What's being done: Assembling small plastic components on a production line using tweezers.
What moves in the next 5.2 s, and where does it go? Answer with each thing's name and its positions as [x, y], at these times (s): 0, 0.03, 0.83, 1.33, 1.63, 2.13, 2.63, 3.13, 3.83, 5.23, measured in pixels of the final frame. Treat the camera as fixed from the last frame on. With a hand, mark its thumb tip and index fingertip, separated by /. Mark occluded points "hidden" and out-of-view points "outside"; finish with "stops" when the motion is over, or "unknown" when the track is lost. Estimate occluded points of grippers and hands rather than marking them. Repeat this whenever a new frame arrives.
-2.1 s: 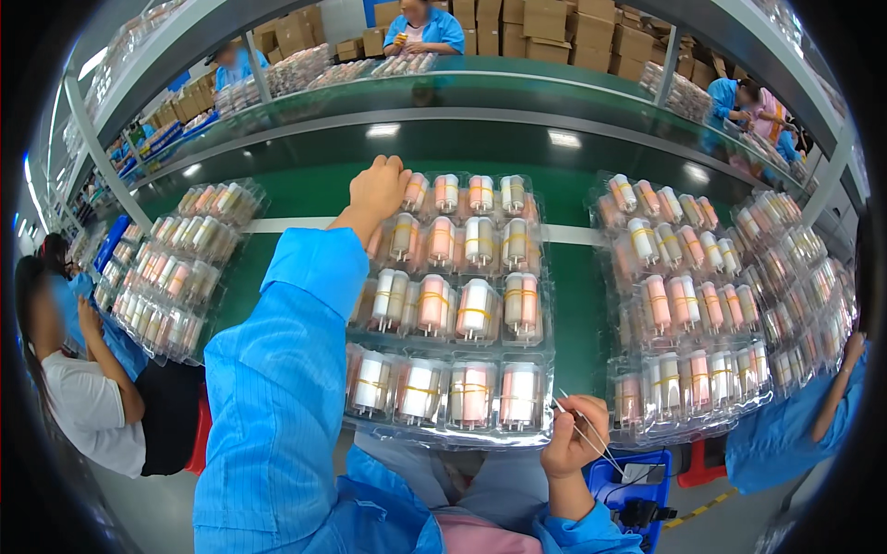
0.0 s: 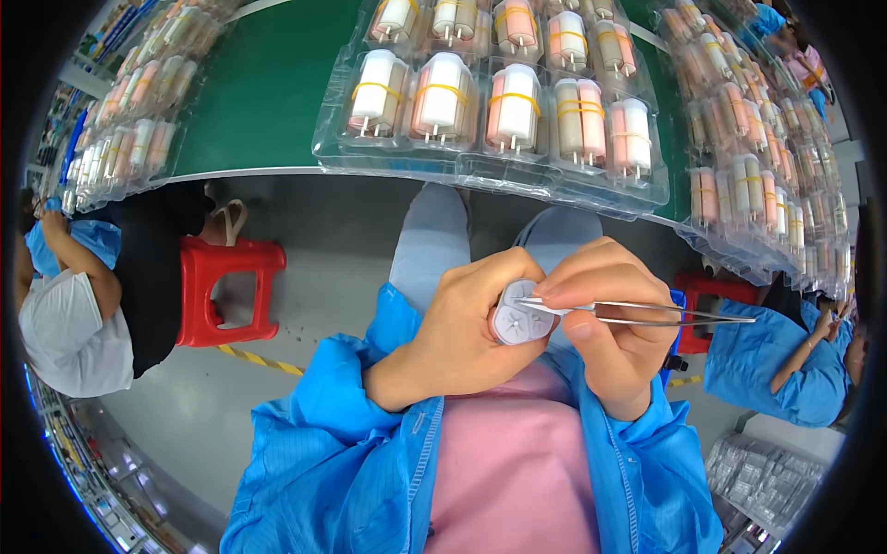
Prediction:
metal tweezers with white tips: [638, 313] [638, 312] [640, 304] [638, 307] [644, 305] [648, 314] [649, 327] [662, 301] [661, 277] [673, 317]
bundle of three white-capped plastic tubes: [521, 313] [522, 313] [530, 312] [528, 313] [532, 316] [532, 315] [529, 313] [530, 306] [518, 274] [556, 304]
left hand: [549, 329]/[543, 298] [548, 330]/[543, 298] [558, 325]/[545, 297] [556, 327]/[544, 298] [555, 328]/[544, 300] [553, 324]/[548, 296] [536, 311]/[540, 288] [537, 300]/[536, 284] [555, 310]/[549, 274] [580, 323]/[577, 282]
right hand: [553, 322]/[556, 295] [551, 320]/[554, 294] [554, 310]/[561, 287] [550, 313]/[556, 291] [555, 312]/[562, 290] [553, 311]/[562, 297] [541, 313]/[555, 299] [598, 308]/[594, 289] [595, 280]/[588, 251] [598, 317]/[609, 293]

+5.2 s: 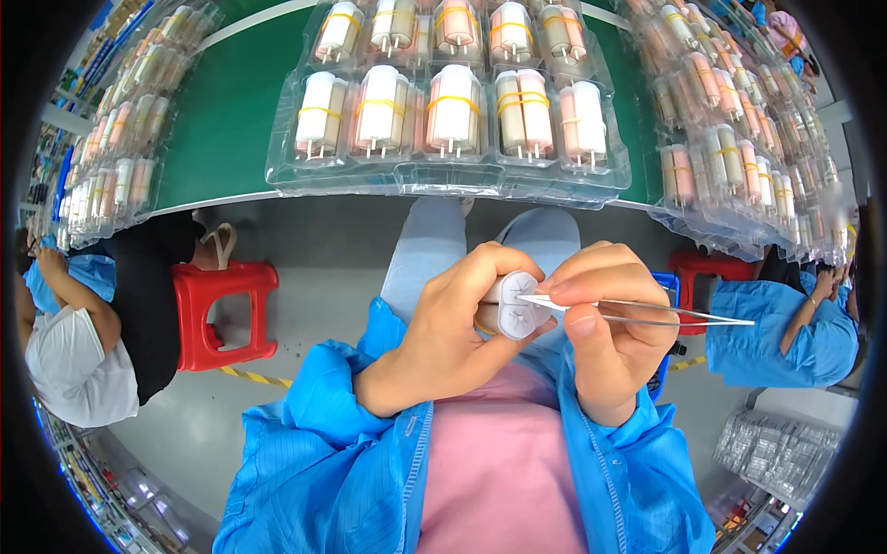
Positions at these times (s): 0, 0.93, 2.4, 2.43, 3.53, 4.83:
metal tweezers with white tips: [636, 312] [623, 313] [620, 304] [621, 304] [627, 328] [632, 301]
left hand: [545, 322]/[535, 281] [536, 312]/[531, 272] [543, 315]/[528, 278] [543, 316]/[529, 278] [533, 320]/[525, 278] [553, 339]/[537, 291]
right hand: [552, 317]/[561, 292] [539, 324]/[547, 300] [546, 315]/[550, 298] [546, 315]/[549, 298] [523, 329]/[534, 317] [550, 306]/[556, 284]

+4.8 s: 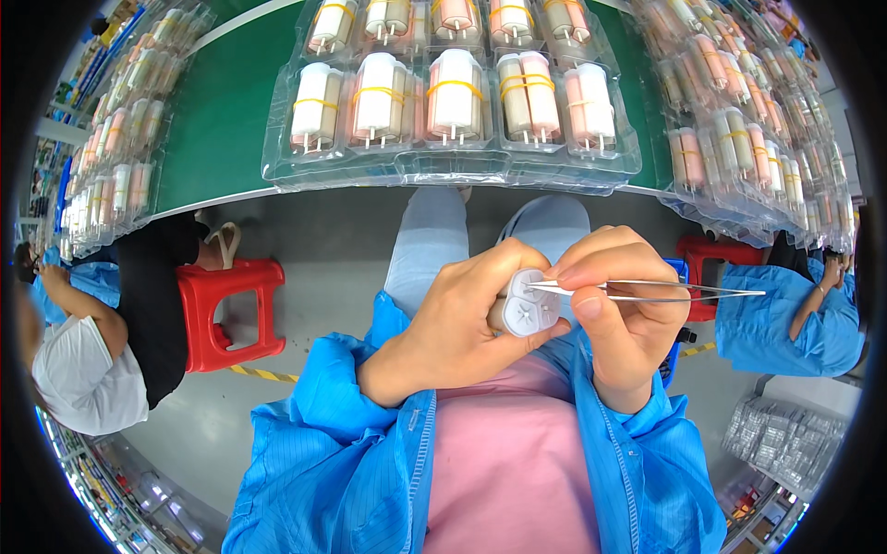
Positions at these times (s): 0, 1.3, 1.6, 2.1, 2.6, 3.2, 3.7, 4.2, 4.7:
metal tweezers with white tips: [646, 291] [648, 295] [648, 301] [673, 288] [666, 298] [643, 328] [645, 355] [652, 297] [639, 301]
bundle of three white-capped plastic tubes: [527, 303] [528, 309] [528, 308] [525, 303] [518, 301] [524, 300] [516, 288] [523, 277] [527, 282]
left hand: [564, 330]/[546, 281] [563, 337]/[549, 287] [551, 325]/[545, 283] [546, 311]/[537, 277] [558, 332]/[543, 283] [566, 340]/[552, 285] [551, 324]/[546, 266] [555, 310]/[532, 238] [554, 309]/[554, 243]
right hand: [561, 297]/[567, 274] [558, 298]/[565, 283] [549, 303]/[557, 291] [591, 298]/[596, 278] [601, 313]/[598, 284] [566, 349]/[575, 286] [558, 371]/[575, 305] [584, 300]/[585, 268] [556, 303]/[563, 278]

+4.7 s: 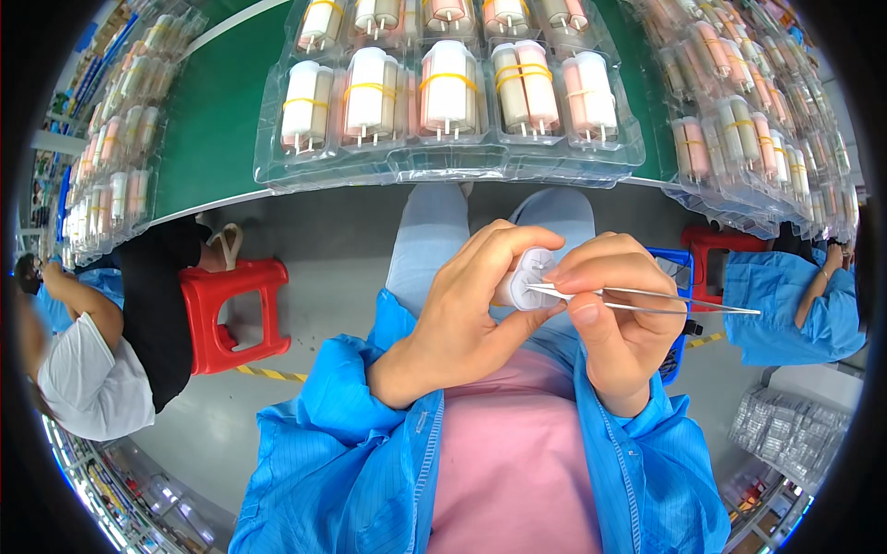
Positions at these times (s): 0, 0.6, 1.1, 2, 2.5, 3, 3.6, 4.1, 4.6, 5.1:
metal tweezers with white tips: [644, 299] [646, 291] [646, 291] [642, 299] [643, 297] [653, 292] [658, 284] [655, 283] [656, 284] [655, 294]
left hand: [557, 307]/[556, 239] [553, 304]/[553, 238] [554, 301]/[557, 237] [540, 299]/[552, 238] [522, 289]/[546, 238] [540, 300]/[551, 239] [559, 322]/[563, 250] [557, 319]/[565, 247] [556, 323]/[564, 249] [550, 316]/[558, 246]
right hand: [558, 302]/[564, 276] [560, 294]/[567, 272] [562, 294]/[569, 272] [544, 293]/[555, 280] [541, 292]/[554, 279] [574, 300]/[578, 276] [575, 287]/[582, 261] [569, 286]/[579, 259] [568, 284]/[580, 263] [556, 286]/[565, 274]

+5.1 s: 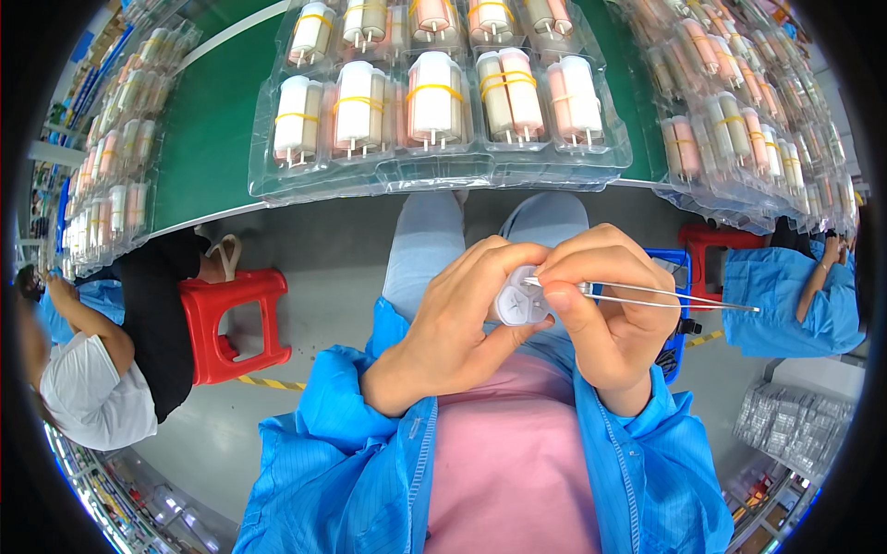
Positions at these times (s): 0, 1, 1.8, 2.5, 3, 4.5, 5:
metal tweezers with white tips: [643, 295] [648, 296] [644, 301] [639, 301] [641, 300] [632, 321] [652, 304]
left hand: [542, 320]/[546, 251] [542, 325]/[549, 262] [549, 312]/[550, 240] [543, 309]/[546, 242] [539, 313]/[551, 246] [531, 290]/[526, 273] [531, 299]/[528, 283]
right hand: [545, 291]/[552, 278] [569, 306]/[573, 278] [565, 305]/[568, 275] [551, 301]/[560, 278] [558, 301]/[563, 283] [523, 312]/[533, 297] [562, 305]/[571, 287]

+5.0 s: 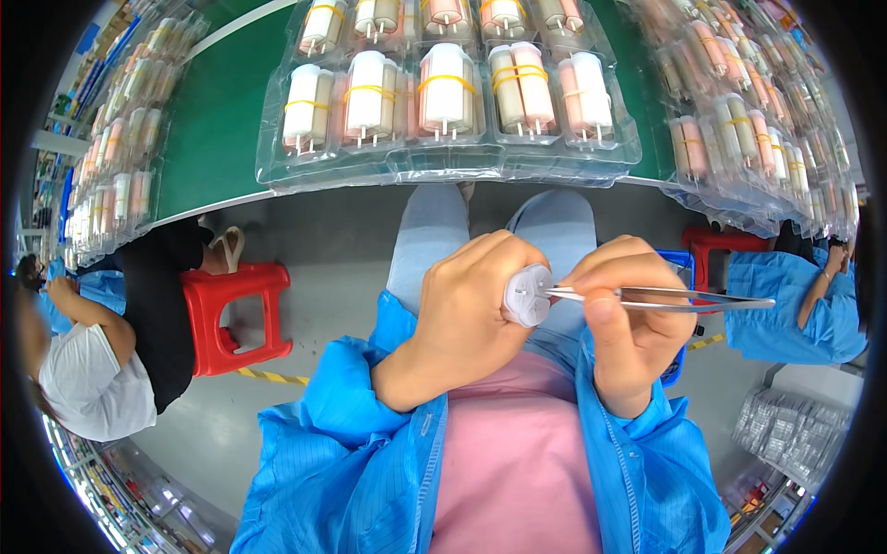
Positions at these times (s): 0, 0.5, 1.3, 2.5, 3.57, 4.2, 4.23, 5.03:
metal tweezers with white tips: [658, 299] [649, 315] [644, 316] [679, 270] [659, 291] [676, 297] [677, 298] [706, 163]
bundle of three white-capped plastic tubes: [528, 296] [526, 304] [530, 307] [526, 300] [524, 308] [525, 303] [525, 304] [318, 61]
left hand: [537, 294]/[535, 278] [557, 307]/[545, 286] [545, 303]/[542, 284] [565, 312]/[548, 288] [582, 346]/[562, 301] [582, 341]/[564, 299] [581, 342]/[563, 300] [352, 105]/[365, 19]
right hand: [569, 299]/[579, 281] [558, 312]/[568, 292] [548, 311]/[560, 295] [646, 279]/[626, 247] [612, 304]/[601, 272] [634, 299]/[626, 267] [640, 300]/[630, 268] [673, 127]/[679, 106]

